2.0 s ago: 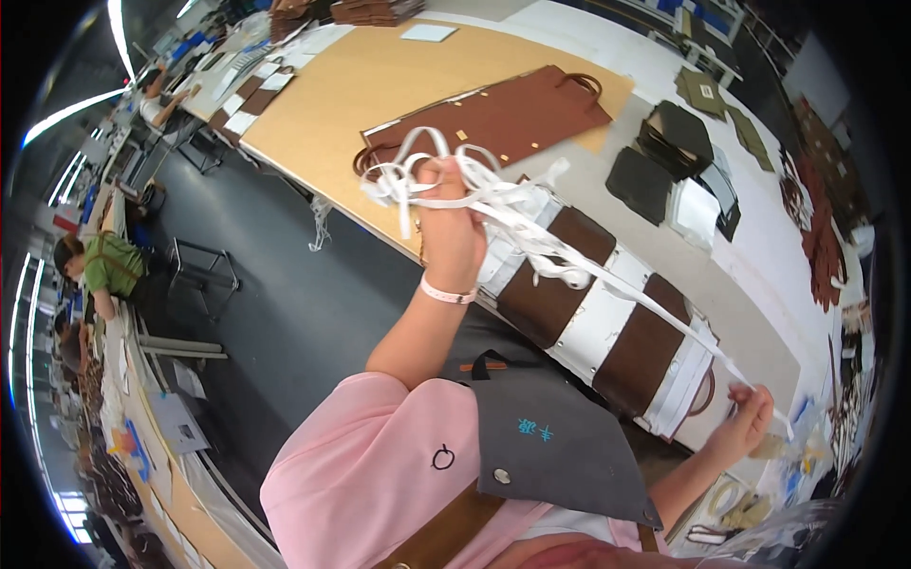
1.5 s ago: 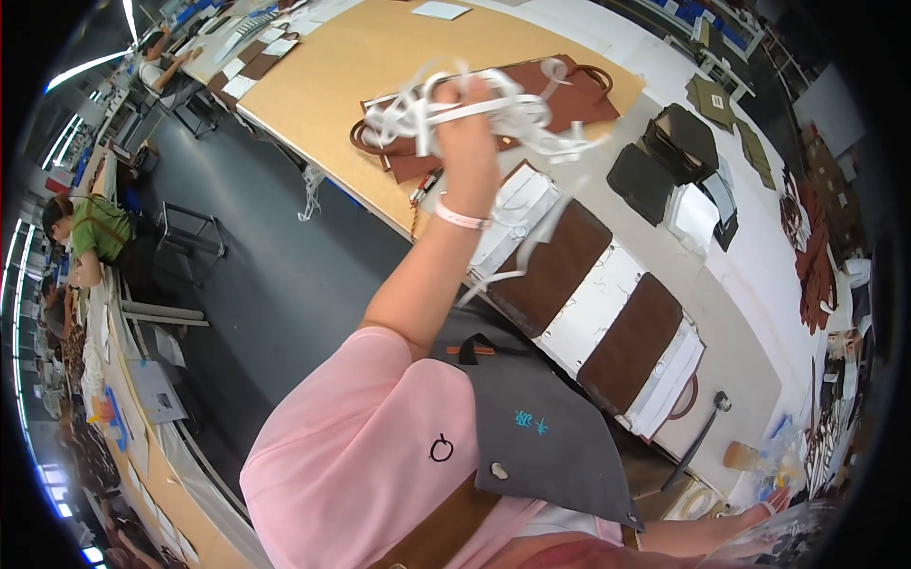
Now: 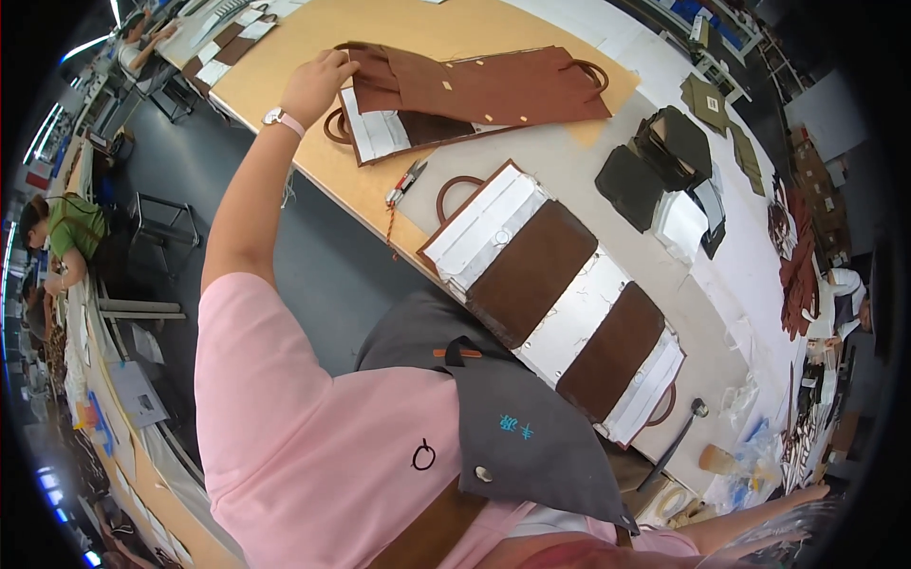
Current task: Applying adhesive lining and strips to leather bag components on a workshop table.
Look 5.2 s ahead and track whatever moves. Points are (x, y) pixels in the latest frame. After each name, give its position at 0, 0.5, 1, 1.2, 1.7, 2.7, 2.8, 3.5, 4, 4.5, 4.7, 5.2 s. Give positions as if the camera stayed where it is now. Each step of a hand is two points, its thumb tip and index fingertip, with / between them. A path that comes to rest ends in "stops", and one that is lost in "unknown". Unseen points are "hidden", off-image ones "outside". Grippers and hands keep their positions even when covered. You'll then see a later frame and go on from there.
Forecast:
long white adhesive strip: hidden hidden hidden (576, 314) (552, 281) (593, 301) (588, 319) (605, 311) (553, 204) (539, 208) stops
reddish-brown leather bag panel with handles: (477, 88) (492, 102) stops
left hand: (354, 84)/(368, 75) (361, 112)/(373, 101) (452, 169)/(465, 148) (566, 357)/(598, 338) (464, 153)/(500, 162) (493, 194)/(508, 191) (503, 216)/(511, 218) (527, 217)/(531, 216) (519, 241)/(542, 207) (513, 233)/(527, 203) stops

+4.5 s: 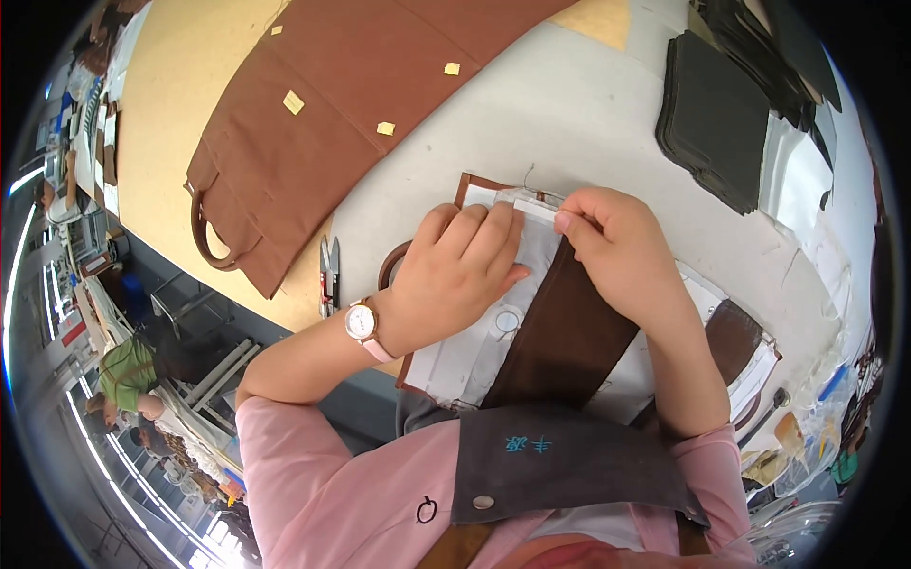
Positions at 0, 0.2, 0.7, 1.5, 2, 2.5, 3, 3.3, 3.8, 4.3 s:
long white adhesive strip: (541, 212) (540, 208) (541, 206) (541, 207) (542, 208) (614, 249) (606, 243) (603, 241) (602, 237) (597, 236)
left hand: (512, 273)/(515, 215) (514, 269)/(516, 218) (511, 268)/(527, 218) (509, 267)/(525, 213) (504, 267)/(533, 216) (497, 263)/(520, 214) (524, 282)/(553, 223) (520, 265)/(559, 218) (533, 278)/(543, 213) (543, 289)/(568, 227)
right hand: (563, 216)/(568, 229) (565, 214)/(573, 226) (562, 211)/(572, 224) (560, 210)/(570, 224) (555, 217)/(564, 224) (626, 256)/(637, 265) (621, 248)/(633, 262) (616, 250)/(632, 265) (617, 247)/(633, 259) (613, 242)/(626, 255)

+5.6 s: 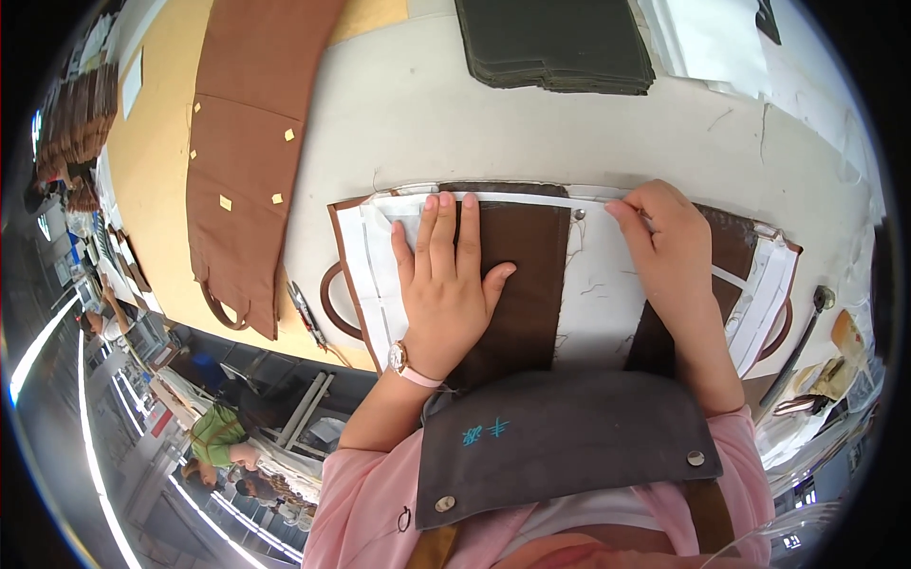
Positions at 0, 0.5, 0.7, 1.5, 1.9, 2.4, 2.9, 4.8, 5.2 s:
long white adhesive strip: (591, 205) (589, 201) (585, 200) (593, 195) (609, 200) (613, 201) (612, 201) (637, 196) (639, 196)
left hand: (508, 261)/(466, 198) (520, 262)/(500, 198) (540, 265)/(527, 196) (597, 267)/(581, 189) (592, 265)/(573, 189) (592, 264)/(587, 198) (591, 265)/(586, 198) (688, 259)/(731, 230) (687, 256)/(734, 232)
right hand: (615, 204)/(631, 213) (610, 201)/(632, 211) (607, 199)/(630, 210) (607, 204)/(630, 208) (701, 224)/(711, 236) (698, 210)/(713, 223) (697, 211)/(712, 225) (763, 244)/(769, 246) (765, 244)/(770, 249)

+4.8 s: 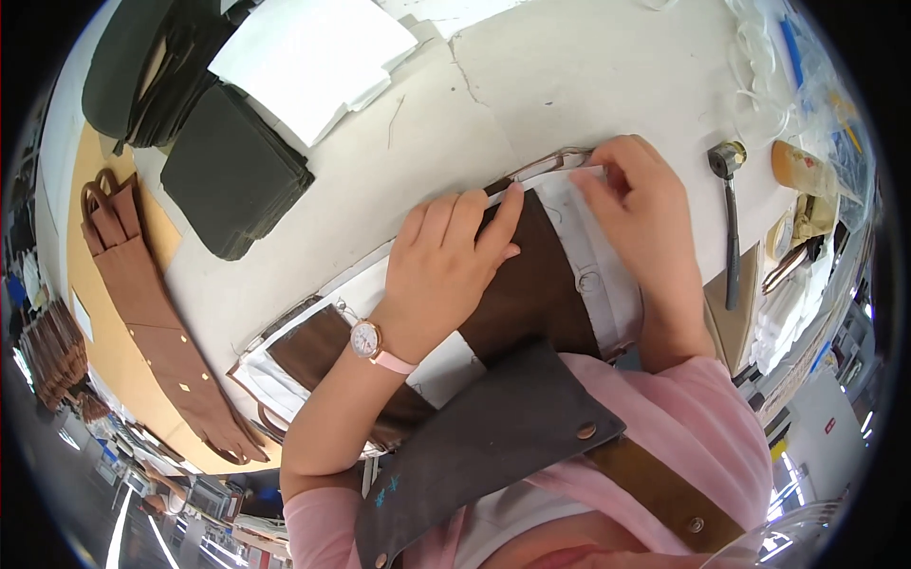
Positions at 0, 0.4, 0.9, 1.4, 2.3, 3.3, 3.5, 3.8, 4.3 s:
left hand: (502, 250)/(520, 194) (501, 246)/(530, 191) (510, 240)/(549, 181) (506, 229)/(552, 180) (552, 155)/(557, 148) stops
right hand: (579, 174)/(591, 169) (590, 168)/(601, 168) (616, 189)/(624, 177) (595, 208)/(588, 175) (593, 189)/(600, 147) (585, 175)/(583, 163) (587, 190)/(583, 176) (586, 198)/(583, 176) (583, 197)/(582, 175)

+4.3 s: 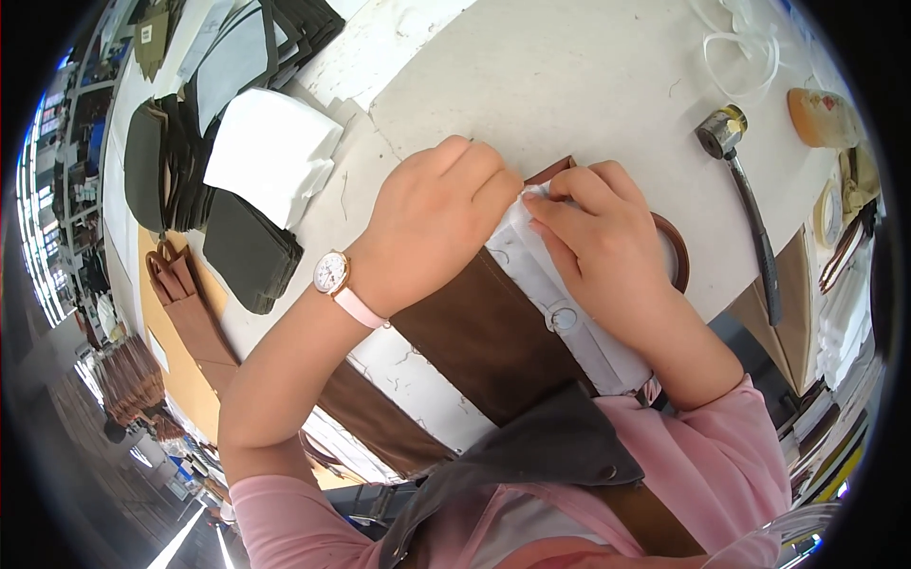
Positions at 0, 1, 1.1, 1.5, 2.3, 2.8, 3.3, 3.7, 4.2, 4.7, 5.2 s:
left hand: (495, 196)/(500, 188) (500, 195)/(512, 183) (499, 186)/(508, 174) (504, 184)/(502, 176) (503, 197)/(505, 189) (495, 187)/(490, 181) (450, 148)/(445, 126) (491, 196)/(505, 184) (492, 194)/(508, 183) (496, 187)/(502, 181) (506, 195)/(509, 183)

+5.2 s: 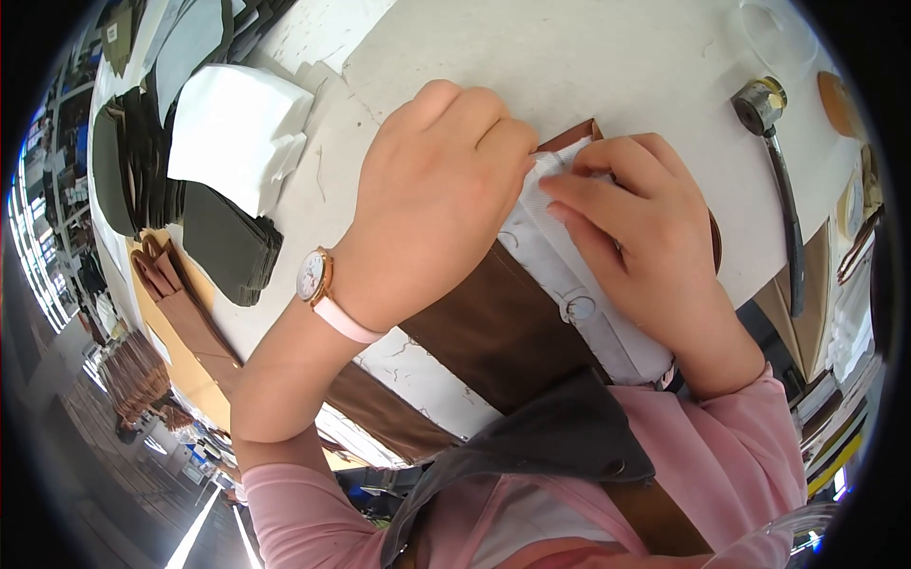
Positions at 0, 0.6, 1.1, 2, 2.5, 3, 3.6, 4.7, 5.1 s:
left hand: (514, 163)/(519, 149) (512, 155)/(516, 149) (495, 192)/(532, 163) (526, 158)/(538, 153) (487, 225)/(516, 191) (496, 240)/(518, 179) (560, 370)/(556, 328) (431, 396)/(383, 383) (394, 394)/(346, 376)
right hand: (570, 214)/(558, 185) (568, 209)/(555, 181) (567, 225)/(550, 198) (564, 231)/(550, 184) (566, 228)/(547, 173) (555, 201)/(541, 159) (546, 150)/(540, 121) (568, 108)/(553, 83) (559, 122)/(561, 103)

